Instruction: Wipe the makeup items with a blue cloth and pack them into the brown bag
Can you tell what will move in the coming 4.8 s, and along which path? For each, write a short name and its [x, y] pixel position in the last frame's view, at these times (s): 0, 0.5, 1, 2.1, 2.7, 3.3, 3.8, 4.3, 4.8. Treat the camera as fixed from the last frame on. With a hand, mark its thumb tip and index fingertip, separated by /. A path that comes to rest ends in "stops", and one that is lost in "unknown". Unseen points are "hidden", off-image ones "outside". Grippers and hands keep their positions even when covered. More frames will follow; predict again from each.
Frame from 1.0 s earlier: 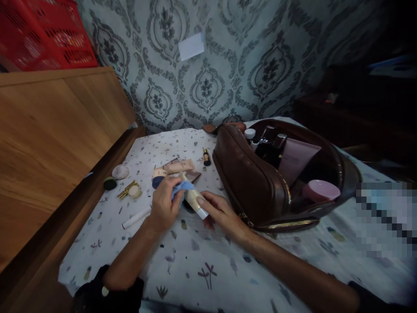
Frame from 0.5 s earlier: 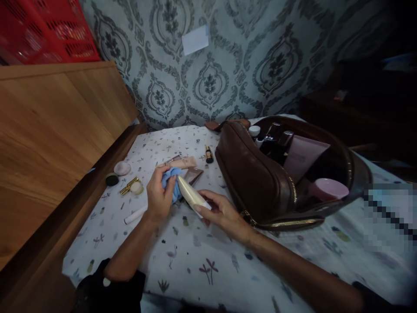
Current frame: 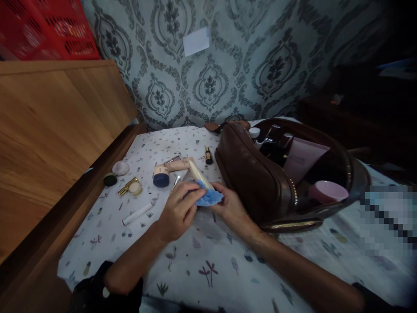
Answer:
blue cloth: [208, 197] [184, 182] [197, 191] [191, 189] [175, 186] [188, 195] [206, 199] [184, 195] [182, 193]
cream tube with white cap: [201, 178] [200, 190] [192, 180] [200, 196] [190, 194] [196, 198] [197, 191] [198, 185] [199, 189]
left hand: [194, 200]/[210, 193] [174, 179]/[182, 174] [185, 190]/[195, 184] [185, 186]/[190, 180] [171, 176]/[178, 171] [187, 187]/[193, 188] [199, 209]/[211, 212] [169, 175]/[171, 180] [183, 184]/[178, 174]
right hand: [201, 201]/[200, 189] [195, 204]/[199, 190] [199, 199]/[197, 179] [201, 203]/[199, 195] [202, 205]/[193, 195] [202, 204]/[197, 193] [203, 202]/[203, 194] [206, 191]/[214, 181] [215, 181]/[213, 184]

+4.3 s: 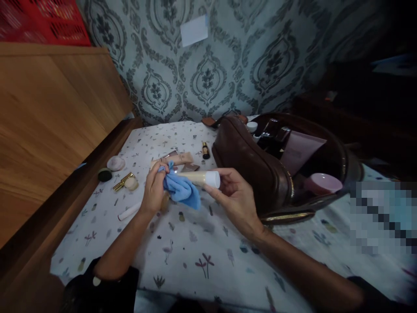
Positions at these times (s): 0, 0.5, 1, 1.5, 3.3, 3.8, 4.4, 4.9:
blue cloth: [181, 189] [179, 187] [173, 187] [174, 186] hidden [230, 182] [252, 202] [248, 203]
cream tube with white cap: [195, 178] [196, 182] [192, 180] [192, 179] [205, 182] [283, 175] [284, 113] hidden
left hand: [165, 169]/[168, 174] [181, 178]/[175, 168] [174, 172]/[171, 168] [175, 173]/[171, 168] unknown
right hand: [204, 184]/[212, 174] [212, 174]/[210, 178] [203, 187]/[205, 179] [205, 185]/[204, 180] [216, 199]/[223, 185] [335, 193]/[319, 184] [303, 110]/[302, 110] [254, 129]/[241, 113]

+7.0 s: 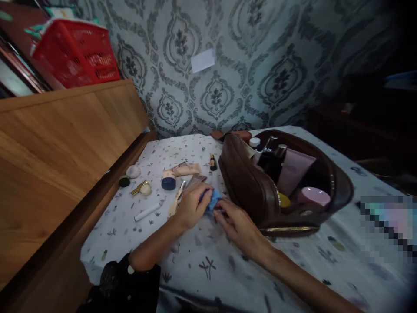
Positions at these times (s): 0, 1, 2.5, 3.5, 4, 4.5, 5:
blue cloth: [213, 200] hidden [165, 186] [178, 214] [170, 209] [175, 205] [180, 203]
round pink jar with rose-gold rim: [133, 171] [136, 171] hidden [186, 216] [179, 223] [185, 218] [185, 220]
left hand: [211, 191]/[216, 192] [136, 166]/[132, 163] [163, 177]/[163, 177] [182, 206]/[181, 208] [175, 202]/[177, 200] [174, 191]/[176, 196] [187, 200]/[190, 196]
right hand: [214, 211]/[210, 212] [166, 212]/[164, 212] [181, 206]/[175, 201] [180, 228]/[182, 210] [179, 236]/[179, 207] [180, 233]/[182, 208] [179, 231]/[180, 210]

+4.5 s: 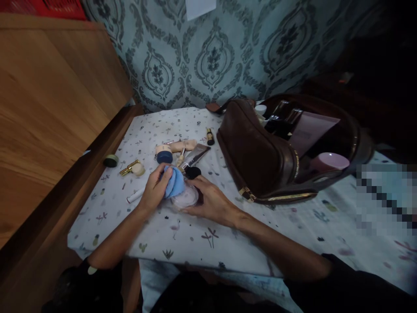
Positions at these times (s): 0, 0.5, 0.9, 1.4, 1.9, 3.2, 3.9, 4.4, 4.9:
blue cloth: [173, 183] [181, 180] [182, 173] [175, 173] [176, 175] [175, 175] [173, 173] [173, 174] [181, 178]
round pink jar with rose-gold rim: [185, 196] [186, 197] [187, 190] [189, 185] [192, 179] [190, 183] [190, 184] [189, 186] [194, 181]
left hand: [172, 168]/[174, 173] [189, 175]/[191, 172] [187, 164]/[189, 164] [176, 169]/[182, 156] [184, 188]/[185, 159] [172, 171]/[186, 164] [177, 171]/[183, 166] [177, 172]/[183, 166] [182, 177]/[190, 171]
right hand: [181, 211]/[181, 186] [183, 209]/[180, 188] [191, 207]/[181, 183] [195, 193]/[184, 171] [201, 178]/[191, 176] [188, 195]/[185, 171] [186, 195]/[187, 169] [190, 198]/[187, 174] [187, 192]/[199, 173]

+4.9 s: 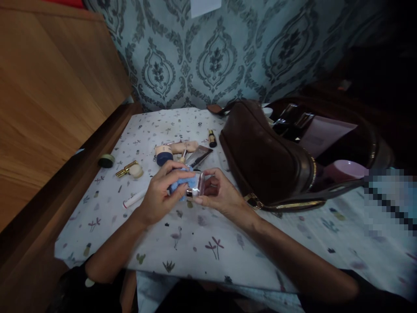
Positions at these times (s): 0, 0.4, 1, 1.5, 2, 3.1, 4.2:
blue cloth: [185, 183] [190, 179] [187, 179] [179, 180] [190, 190] [193, 198] [191, 196]
round pink jar with rose-gold rim: [198, 186] [206, 176] [215, 176] [202, 189] [207, 192] stops
left hand: [186, 182]/[196, 176] [192, 189]/[205, 180] [188, 187]/[199, 187] [182, 178]/[189, 169] [212, 210]/[208, 173] [213, 201]/[204, 175] [211, 205]/[198, 174]
right hand: [192, 199]/[203, 177] [205, 181]/[206, 174] [226, 163]/[204, 170] [212, 177]/[197, 179] [219, 169]/[192, 181] [211, 178]/[202, 170] [212, 171]/[199, 178]

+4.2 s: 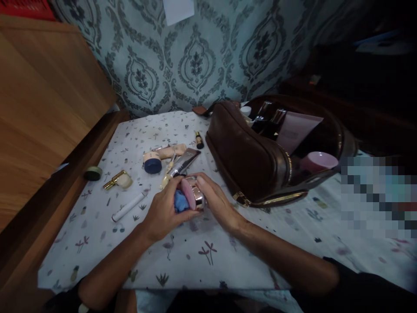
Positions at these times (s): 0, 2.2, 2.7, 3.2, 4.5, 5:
blue cloth: [180, 202] [254, 162] [251, 164] [247, 167] [261, 175] [266, 173]
left hand: [200, 208]/[186, 178] [250, 171]/[279, 152] [254, 169]/[271, 156] [255, 171]/[275, 154] [263, 172]/[285, 152] [266, 170]/[294, 151]

